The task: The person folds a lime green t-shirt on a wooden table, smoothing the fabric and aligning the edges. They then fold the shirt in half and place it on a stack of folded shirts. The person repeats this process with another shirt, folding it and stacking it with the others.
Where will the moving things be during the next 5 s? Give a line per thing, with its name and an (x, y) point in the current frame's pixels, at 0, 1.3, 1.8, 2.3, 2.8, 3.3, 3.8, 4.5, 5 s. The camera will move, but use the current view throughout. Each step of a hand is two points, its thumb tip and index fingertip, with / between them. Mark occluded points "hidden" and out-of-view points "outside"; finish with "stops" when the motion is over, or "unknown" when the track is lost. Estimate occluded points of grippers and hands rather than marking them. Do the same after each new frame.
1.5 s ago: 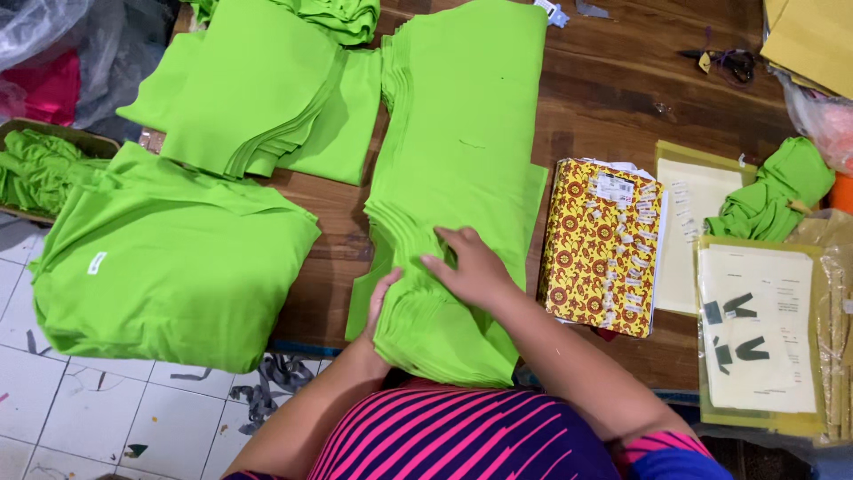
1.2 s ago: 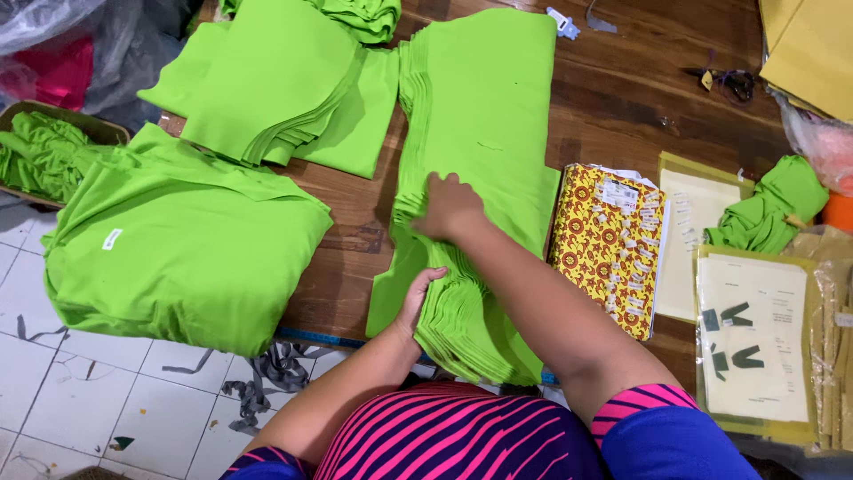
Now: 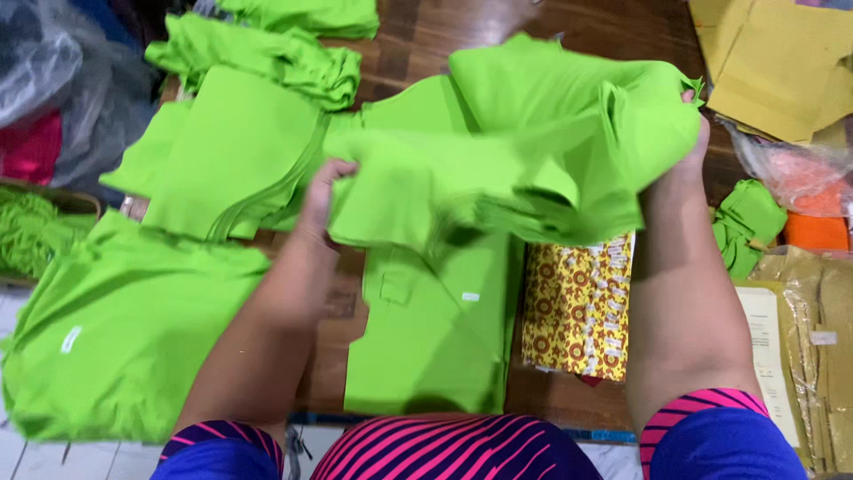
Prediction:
stack of lime green shirt panels: (520, 160) hidden (362, 405) (353, 417) (385, 364) (376, 316) (371, 285) (382, 261) (389, 205)
folded lime green shirt panel with label: (433, 313) (433, 313) (433, 313) (445, 271) (457, 203) (491, 107) stops

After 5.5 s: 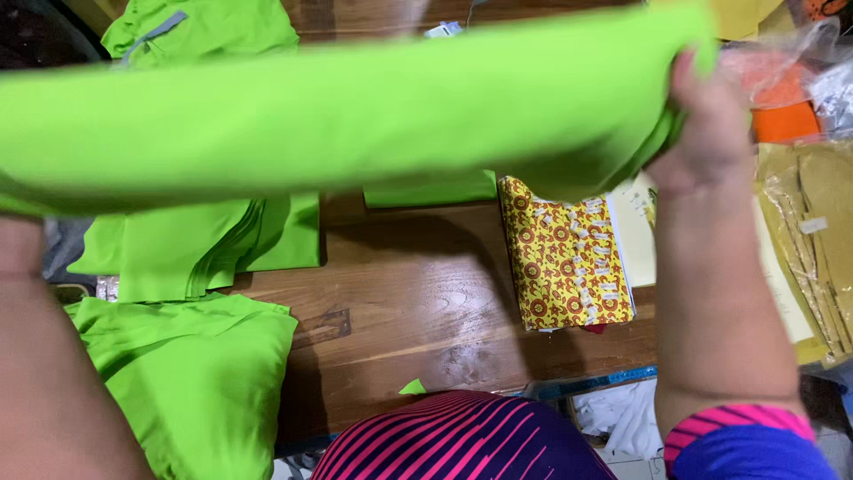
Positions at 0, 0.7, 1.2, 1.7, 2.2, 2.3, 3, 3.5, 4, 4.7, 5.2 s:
stack of lime green shirt panels: (353, 120) (362, 295) (368, 312) (384, 317) (407, 377) stops
yellow floral notebook: (566, 253) (566, 253) (594, 238) (572, 241) stops
small white label sticker: hidden hidden hidden hidden hidden hidden (608, 287) (608, 289) (608, 289) (617, 282) (458, 288)
right hand: (676, 65)/(638, 41) (563, 348)/(556, 343) (562, 307)/(559, 307) (514, 309)/(527, 286) (534, 390)/(551, 348) (565, 369)/(576, 350) (620, 301)/(622, 293) (617, 298)/(621, 295) (615, 294)/(617, 292) (626, 301)/(626, 294) (473, 297)/(466, 294)

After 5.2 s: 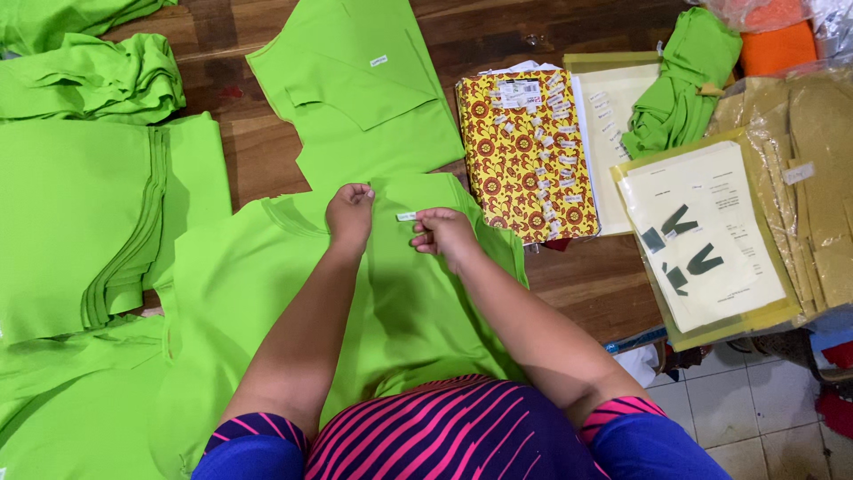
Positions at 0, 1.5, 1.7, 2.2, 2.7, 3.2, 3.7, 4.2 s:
small white label sticker: (407, 216) (407, 218) (400, 241) (416, 258) (433, 276) (452, 296) hidden hidden
left hand: (370, 199)/(371, 196) (393, 223)/(393, 223) (403, 246)/(405, 246) (399, 255)/(399, 259) (383, 220)/(371, 197) (379, 280)/(390, 272) (375, 318)/(384, 310) (364, 309)/(392, 295)
right hand: (424, 225)/(417, 223) (455, 200)/(452, 184) (455, 190)/(447, 181) (443, 200)/(446, 188) (440, 204)/(442, 195) (457, 295)/(449, 292) (581, 212)/(584, 204) (571, 208)/(575, 207)

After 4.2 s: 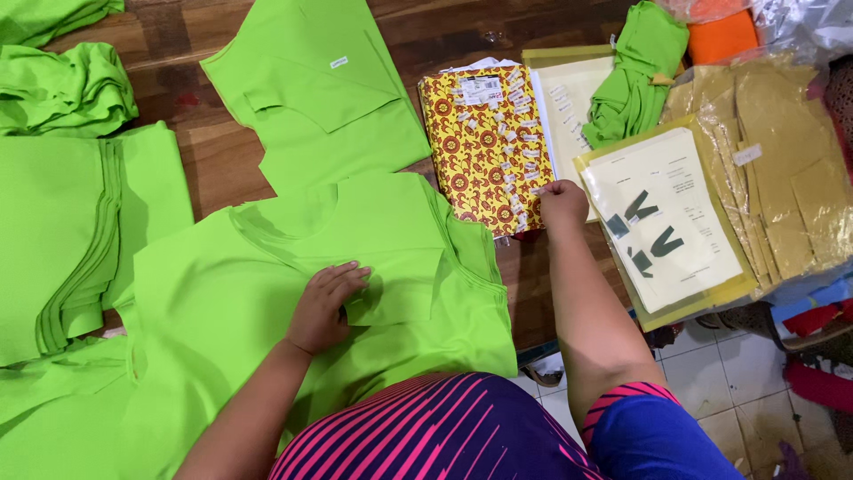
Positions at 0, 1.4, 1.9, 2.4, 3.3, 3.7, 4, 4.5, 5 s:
lime green shirt panel: hidden hidden hidden hidden (369, 297) (359, 368) (380, 407) outside outside
small white label sticker: (534, 193) (380, 274) (381, 277) (369, 275) hidden hidden hidden hidden hidden
left hand: (340, 312)/(367, 296) (357, 329)/(361, 322) (358, 329)/(361, 323) (358, 331)/(363, 322) (363, 282)/(361, 247) (251, 403)/(258, 399) outside outside outside
right hand: (539, 199)/(543, 198) (386, 274)/(383, 280) (387, 279)/(372, 282) (373, 282)/(369, 272) (423, 258)/(410, 254) (473, 345)/(461, 345) (453, 386)/(450, 379) (356, 381)/(320, 365) (251, 414)/(226, 398)

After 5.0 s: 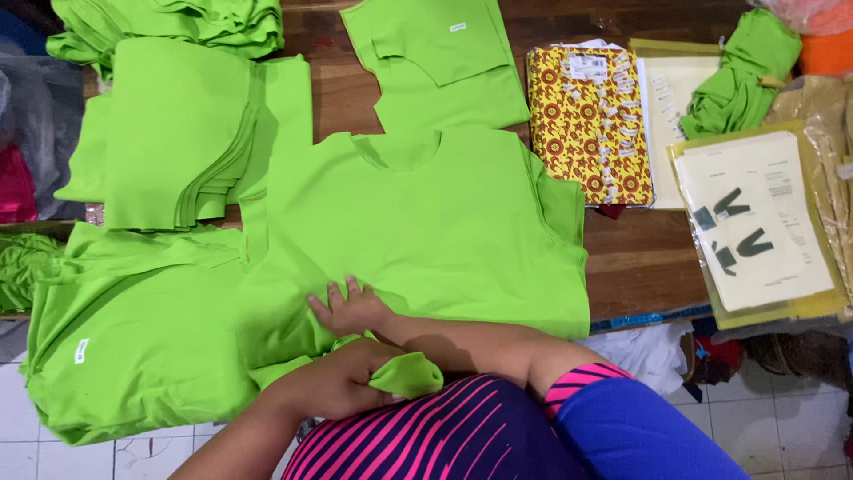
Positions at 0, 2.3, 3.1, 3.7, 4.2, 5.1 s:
lime green shirt panel: (400, 373) (441, 235) outside (397, 239) (380, 222) (422, 76)
left hand: (409, 403)/(411, 395) (353, 242)/(366, 228) outside (203, 330)/(190, 324) (417, 259)/(417, 242) (354, 18)/(406, 20)
right hand: (328, 324)/(310, 304) (626, 94)/(570, 94) outside (554, 304)/(556, 308) (567, 150)/(572, 163) (421, 203)/(465, 132)

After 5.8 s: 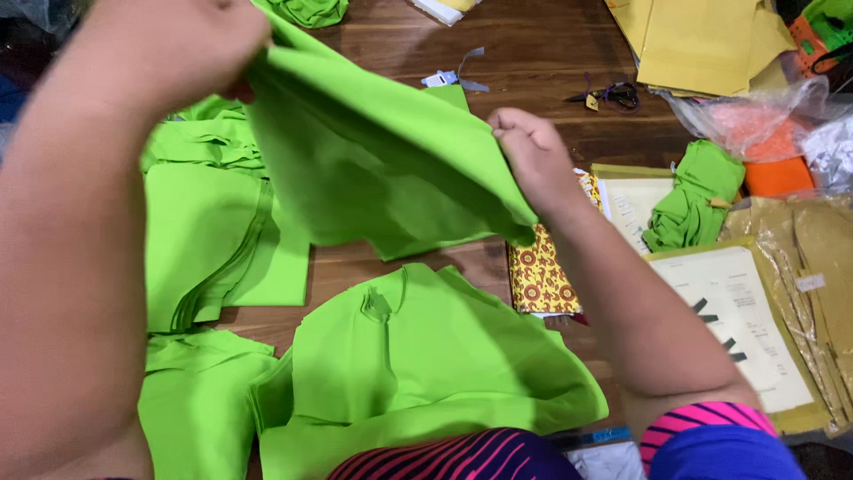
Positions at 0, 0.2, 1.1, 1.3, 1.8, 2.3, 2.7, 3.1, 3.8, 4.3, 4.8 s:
folded lime green shirt panel with label: (446, 97) (446, 97) (446, 97) (446, 97) (446, 97) (446, 97) (446, 97) (446, 97) (384, 136) (341, 124) (377, 148)
lime green shirt panel: (386, 160) (388, 166) (412, 167) (415, 165) (411, 159) (429, 157) (432, 109) (425, 176) (417, 168) (377, 176) (410, 198)
left hand: (259, 35)/(258, 79) (301, 81)/(267, 89) (393, 248)/(382, 242) (393, 242)/(382, 237) (393, 259)/(387, 250) (410, 232)/(400, 219) (387, 157)/(386, 155) (400, 285)/(393, 282) (415, 249)/(401, 232) (332, 200)/(356, 191) (354, 183)/(356, 179)
right hand: (493, 141)/(493, 159) (460, 177)/(486, 142) (482, 213)/(478, 205) (486, 212)/(481, 203) (475, 156)/(470, 147) (470, 229)/(472, 211) (504, 127)/(487, 117) (478, 242)/(470, 239) (456, 188)/(468, 186) (421, 246)/(393, 233) (455, 242)/(451, 225)

